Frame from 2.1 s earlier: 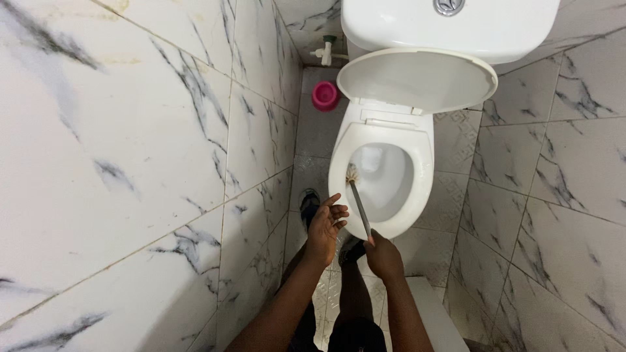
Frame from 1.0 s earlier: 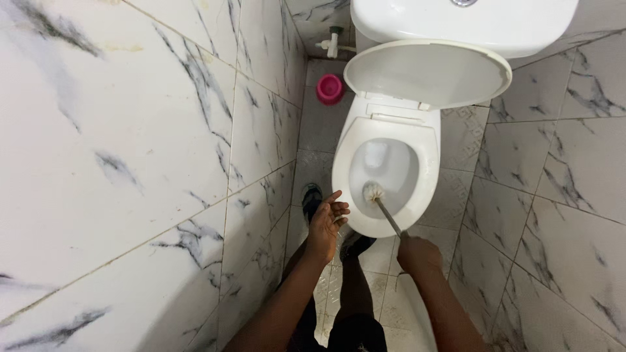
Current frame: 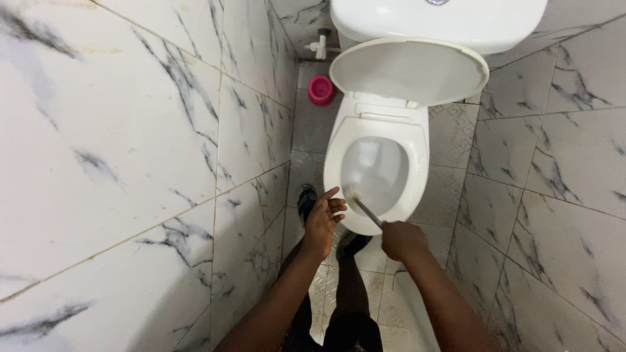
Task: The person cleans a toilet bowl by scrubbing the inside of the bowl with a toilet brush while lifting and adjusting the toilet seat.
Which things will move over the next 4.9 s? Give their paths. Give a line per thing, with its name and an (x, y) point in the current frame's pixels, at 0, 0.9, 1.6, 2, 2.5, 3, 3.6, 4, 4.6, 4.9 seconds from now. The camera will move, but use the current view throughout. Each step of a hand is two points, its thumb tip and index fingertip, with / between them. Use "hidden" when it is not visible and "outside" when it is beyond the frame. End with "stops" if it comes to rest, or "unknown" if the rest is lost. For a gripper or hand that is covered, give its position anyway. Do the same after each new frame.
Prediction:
toilet brush with metal handle: (368, 211) (362, 192) (363, 201) (385, 180) (353, 147) (365, 142) (401, 134) (397, 131) (399, 127) (396, 154)
left hand: (324, 202)/(336, 190) (324, 203)/(337, 192) (322, 204)/(335, 194) (318, 196)/(331, 185) (307, 182)/(323, 165) (304, 178)/(321, 161) (316, 181)/(333, 165) (366, 125)/(370, 110) (351, 168)/(355, 162) (340, 170)/(345, 163)
right hand: (391, 238)/(391, 231) (379, 235)/(381, 218) (370, 237)/(374, 224) (395, 233)/(403, 217) (370, 185)/(372, 168) (377, 184)/(380, 170) (416, 169)/(415, 154) (422, 164)/(418, 157) (420, 162)/(418, 156) (410, 193)/(412, 181)

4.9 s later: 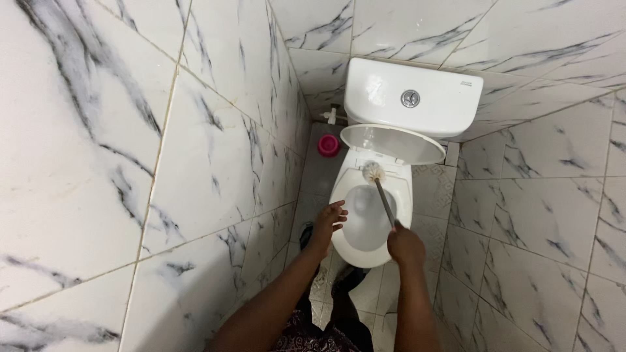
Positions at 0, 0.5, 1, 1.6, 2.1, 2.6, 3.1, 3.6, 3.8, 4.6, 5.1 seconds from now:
toilet brush with metal handle: (383, 198) (365, 213) (361, 212) (376, 216) (385, 221) (401, 231) (400, 236) (406, 253) (410, 238) (412, 223) (411, 227)
left hand: (340, 207)/(344, 203) (333, 214)/(338, 210) (333, 221)/(339, 214) (332, 227)/(338, 219) (333, 231)/(340, 222) (336, 232)/(342, 225) (344, 242)/(349, 234) (356, 255)/(363, 246) (362, 261)/(367, 252) (364, 258)/(369, 250) (363, 251)/(369, 245)
right hand: (394, 229)/(396, 220) (373, 246)/(378, 237) (370, 250)/(376, 238) (375, 255)/(382, 244) (380, 257)/(390, 247) (394, 267)/(402, 258) (398, 271)/(405, 263) (407, 280)/(411, 275) (412, 274)/(410, 278) (411, 257)/(411, 253) (412, 257)/(410, 252)

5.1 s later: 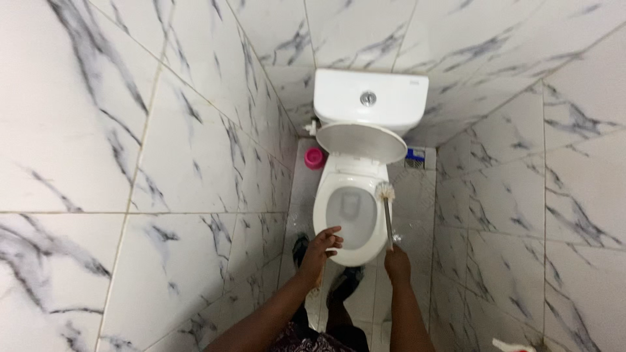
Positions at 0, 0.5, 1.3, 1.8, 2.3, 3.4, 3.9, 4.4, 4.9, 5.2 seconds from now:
toilet brush with metal handle: (387, 218) (386, 212) (383, 206) (385, 217) (388, 230) (386, 268) (369, 289) (343, 280) (342, 265) (332, 247)
left hand: (333, 235)/(341, 230) (332, 231)/(339, 226) (332, 236)/(339, 231) (332, 238)/(338, 232) (331, 238)/(338, 232) (332, 236)/(340, 230) (329, 237)/(336, 228) (320, 234)/(328, 225) (304, 227)/(311, 219) (300, 225)/(308, 216)
right hand: (390, 246)/(389, 243) (389, 238)/(391, 234) (387, 234)/(386, 237) (389, 248)/(390, 244) (388, 257)/(391, 252) (386, 300)/(393, 294) (373, 321)/(380, 310) (353, 310)/(356, 298) (353, 303)/(357, 290) (345, 279)/(348, 270)

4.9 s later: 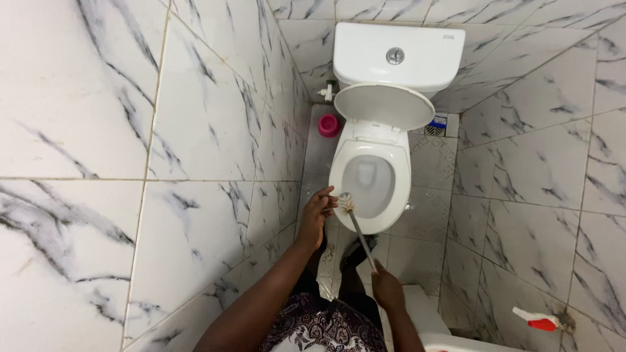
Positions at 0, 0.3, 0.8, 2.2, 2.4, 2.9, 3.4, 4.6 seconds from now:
toilet brush with metal handle: (360, 235) (349, 218) (354, 213) (374, 213) (373, 214) (376, 217) (380, 221) (383, 219)
left hand: (325, 198)/(332, 189) (321, 196)/(328, 187) (319, 195)/(326, 187) (338, 213)/(330, 213) (337, 215)/(330, 214) (338, 209)/(331, 209) (344, 212)/(321, 206) (337, 204)/(330, 203)
right hand: (371, 272)/(375, 259) (362, 249)/(365, 240) (365, 245)/(368, 241) (368, 252)/(370, 253) (367, 251)/(369, 253) (370, 255)/(371, 257) (373, 260)/(376, 261) (378, 261)/(380, 261)

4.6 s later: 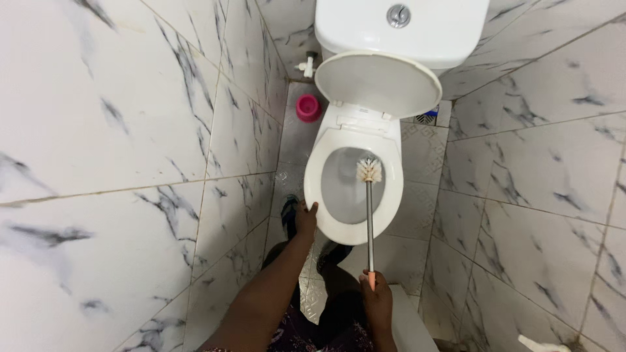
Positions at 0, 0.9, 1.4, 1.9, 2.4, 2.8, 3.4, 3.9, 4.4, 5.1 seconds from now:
toilet brush with metal handle: (370, 223) (421, 252) (392, 242) (369, 236) (355, 225) (337, 202) (339, 181) (336, 198) (340, 191) (368, 183)
white toilet seat ring: (353, 185) (372, 145) (378, 112) (378, 100) (372, 99) stops
left hand: (316, 202)/(309, 200) (326, 135)/(315, 139) (326, 87)/(311, 88) (327, 73)/(329, 76) (312, 76)/(310, 82) (309, 162)/(305, 159) (299, 191)/(307, 186) (298, 194)/(307, 190) (297, 198)/(306, 193) (292, 201)/(301, 195)
right hand: (362, 273)/(365, 272) (412, 312)/(397, 308) (384, 297)/(371, 299) (364, 288)/(352, 292) (359, 268)/(350, 278) (340, 233)/(345, 236) (347, 210)/(349, 217) (352, 223)/(356, 225) (351, 215)/(355, 212) (377, 211)/(364, 203)

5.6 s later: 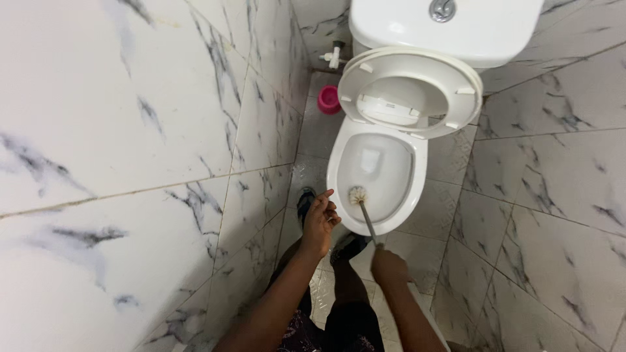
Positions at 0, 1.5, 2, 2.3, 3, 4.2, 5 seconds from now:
toilet brush with metal handle: (367, 219) (425, 206) (436, 180) (442, 179) (438, 187) (424, 218) (413, 266)
left hand: (323, 199)/(333, 193) (347, 193)/(354, 186) (344, 209)/(350, 201) (344, 210)/(350, 201) (350, 210)/(358, 201) (374, 243)/(381, 233) (383, 245)/(389, 237)
right hand: (379, 257)/(382, 253) (413, 255)/(424, 242) (434, 228)/(444, 207) (442, 227)/(449, 208) (440, 235)/(447, 212) (421, 258)/(429, 244) (410, 299)/(418, 284)

